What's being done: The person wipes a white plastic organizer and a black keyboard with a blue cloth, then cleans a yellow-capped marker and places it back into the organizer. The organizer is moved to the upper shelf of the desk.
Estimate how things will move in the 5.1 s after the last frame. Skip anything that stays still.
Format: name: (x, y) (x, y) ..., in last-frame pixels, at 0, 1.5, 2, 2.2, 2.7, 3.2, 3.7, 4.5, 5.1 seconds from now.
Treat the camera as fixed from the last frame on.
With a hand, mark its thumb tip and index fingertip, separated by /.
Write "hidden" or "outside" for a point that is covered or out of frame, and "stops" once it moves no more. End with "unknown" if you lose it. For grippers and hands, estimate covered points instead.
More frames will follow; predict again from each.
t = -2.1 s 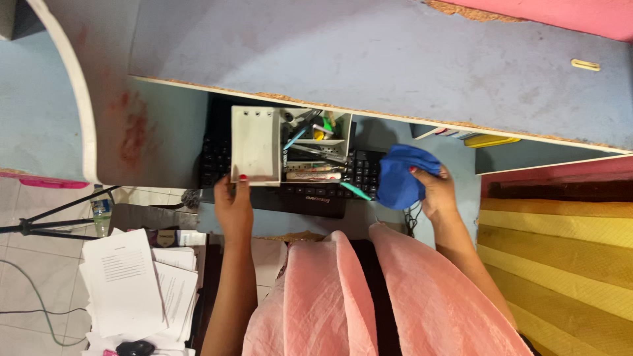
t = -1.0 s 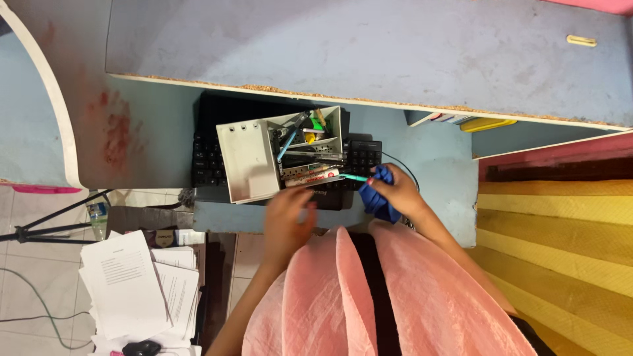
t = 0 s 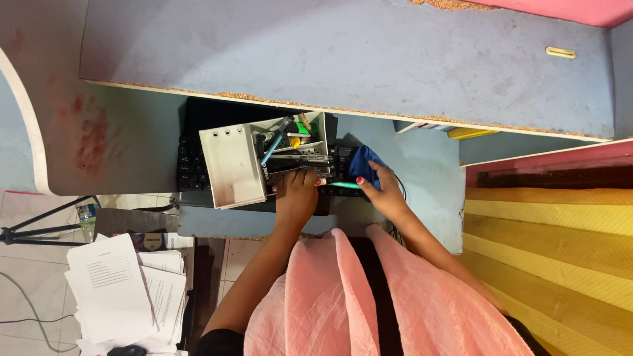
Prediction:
bunch of white markers and teal pen: (320, 182) (366, 160) (398, 163) (394, 153) (388, 147) (387, 136) stops
bunch of thin dark pens: (300, 159) (300, 159) (300, 159) (300, 159) (300, 159) (300, 159) (290, 157) (304, 161) (317, 177)
left hand: (314, 185)/(312, 171) (378, 163)/(377, 157) (397, 177)/(388, 165) (369, 183)/(365, 177) (349, 191)/(347, 185) (319, 189)/(314, 176) (219, 181)/(220, 170) (211, 169)/(213, 159) (312, 188)/(316, 173)
right hand: (359, 181)/(371, 162) (380, 195)/(384, 164) (394, 181)/(392, 168) (396, 165)/(406, 149) (394, 168)/(406, 138) (381, 165)/(386, 149) (287, 169)/(288, 151) (323, 171)/(317, 159) (333, 182)/(323, 172)

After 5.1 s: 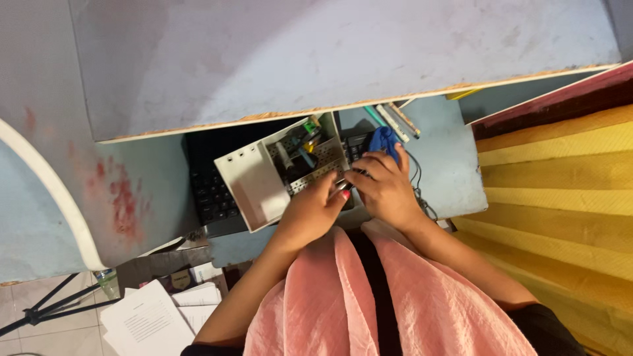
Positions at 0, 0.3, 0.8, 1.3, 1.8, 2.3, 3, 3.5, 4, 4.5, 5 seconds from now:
bunch of thin dark pens: (343, 182) (383, 155) (400, 129) (390, 110) (390, 110) (390, 110) (390, 110) (390, 110) (390, 110) hidden hidden
bunch of black and white markers: (288, 162) (288, 162) (288, 162) (288, 162) (288, 162) (290, 148) (295, 145) (309, 162) (379, 157) (398, 133) hidden
left hand: (342, 194)/(341, 178) (374, 179)/(370, 173) (387, 187)/(368, 173) (323, 199)/(316, 188) (298, 171)/(269, 153) (299, 157)/(287, 149) (300, 151)/(294, 143) (298, 165)/(291, 155) (368, 161)/(358, 141) (367, 166)/(359, 154) (345, 173)/(337, 161)
right hand: (359, 182)/(348, 175) (386, 167)/(388, 162) (401, 139)/(407, 138) (367, 143)/(367, 122) (320, 178)/(313, 151) (320, 176)/(312, 150) (324, 175)/(317, 144) (332, 174)/(330, 132) (380, 179)/(375, 171) (400, 136)/(403, 122) (388, 139)/(388, 118)

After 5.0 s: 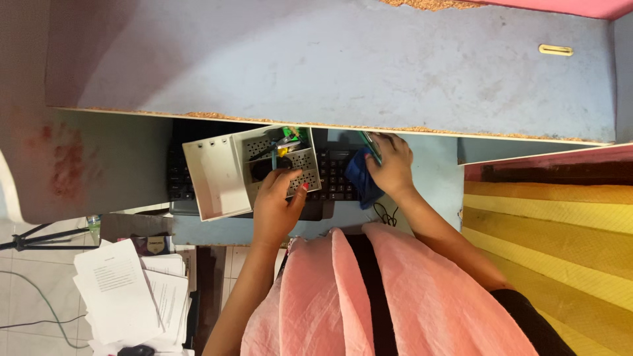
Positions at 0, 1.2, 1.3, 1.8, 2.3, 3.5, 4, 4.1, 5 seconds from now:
tan and black pen: hidden (273, 128) (269, 127) (277, 130) (291, 153) (418, 172) (398, 180) (395, 180) hidden
bunch of gray and purple pens: (267, 149) (268, 139) (267, 138) (270, 133) (281, 158) (364, 155) (377, 170) hidden hidden
left hand: (305, 185)/(299, 171) (257, 198)/(253, 183) (258, 198)/(253, 183) (249, 201)/(243, 187) (281, 181)/(255, 144) (365, 165)/(361, 153) (372, 153)/(367, 144) (371, 161)/(366, 151) (289, 184)/(282, 166)
right hand: (368, 157)/(373, 136) (283, 138)/(286, 119) (282, 145)/(282, 118) (290, 130)/(287, 115) (305, 158)/(299, 139) (416, 171)/(414, 165) (399, 166)/(397, 159) (392, 161)/(390, 152) (311, 163)/(308, 146)

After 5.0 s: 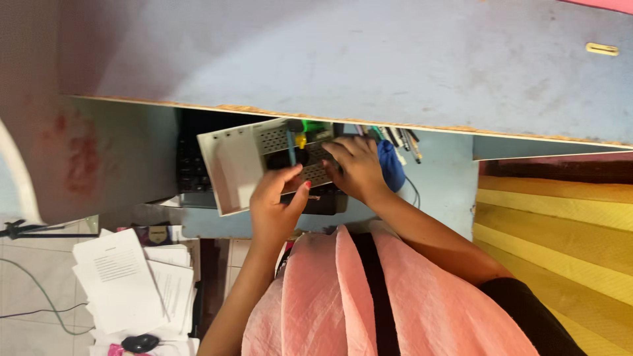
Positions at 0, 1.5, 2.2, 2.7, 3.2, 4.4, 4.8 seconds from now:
blue pen and yellow cutter bunch: (295, 145) (291, 157) (393, 159) (404, 162) hidden (410, 143) (410, 143)
green highlighter and clear tube bunch: (312, 127) (311, 125) (441, 180) (417, 168) (399, 166) (384, 143) (384, 143)
left hand: (306, 184)/(298, 166) (288, 159)/(291, 147) (383, 143)/(379, 141) (407, 166)/(405, 154) (377, 156)/(370, 141) (305, 181)/(302, 162) (305, 177)/(298, 156)
right hand: (326, 163)/(325, 145) (318, 130)/(323, 121) (452, 183)/(449, 189) (423, 175)/(422, 170) (407, 156)/(411, 137) (325, 147)/(321, 143) (326, 153)/(318, 142)

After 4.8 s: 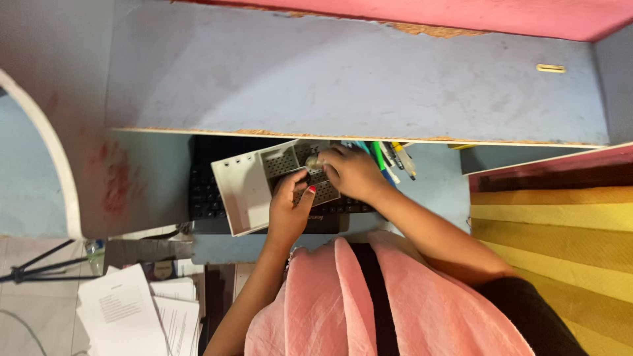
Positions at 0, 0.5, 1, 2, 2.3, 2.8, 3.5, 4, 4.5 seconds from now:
blue cloth: (385, 190) (385, 190) (385, 190) (385, 190) (385, 190) (385, 190) (394, 184) (378, 195) (357, 232)
small pale glue bottle: (314, 162) (370, 184) (399, 163) (387, 148) (387, 148) hidden hidden hidden hidden
black oval case: (296, 180) (296, 180) (296, 180) (293, 181) (299, 181) (395, 158) (388, 152) stops
left hand: (311, 190)/(304, 171) (363, 194)/(364, 186) (354, 194)/(347, 181) (279, 195)/(277, 182) (281, 196)/(279, 184) (296, 198)/(295, 187) (298, 193)/(293, 182) (336, 185)/(354, 177) (331, 233)/(348, 209)
right hand: (328, 167)/(320, 158) (369, 198)/(364, 191) (391, 168)/(395, 166) (299, 186)/(303, 168) (306, 186)/(308, 167) (401, 167)/(413, 157) (397, 182)/(392, 179) (381, 241)/(372, 209) (381, 261)/(366, 221)

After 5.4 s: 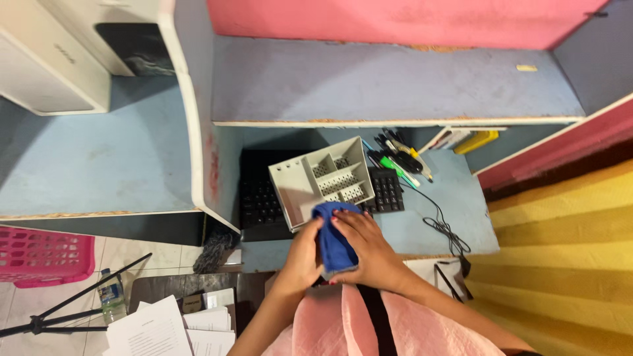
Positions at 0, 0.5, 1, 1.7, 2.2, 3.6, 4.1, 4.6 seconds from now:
blue cloth: (337, 235) (317, 163) (282, 165) (288, 166) (302, 200) (340, 215) (333, 203) (343, 218)
left hand: (318, 219)/(332, 217) (308, 216)/(277, 187) (305, 218)/(276, 191) (300, 218)/(274, 189) (291, 219)/(276, 186) (303, 218)/(277, 188) stops
right hand: (336, 273)/(336, 222) (327, 188)/(320, 166) (288, 192)/(279, 169) (293, 184)/(287, 165) (324, 220)/(304, 206) (338, 220)/(336, 216) (328, 209)/(330, 212) (349, 217)/(345, 217)

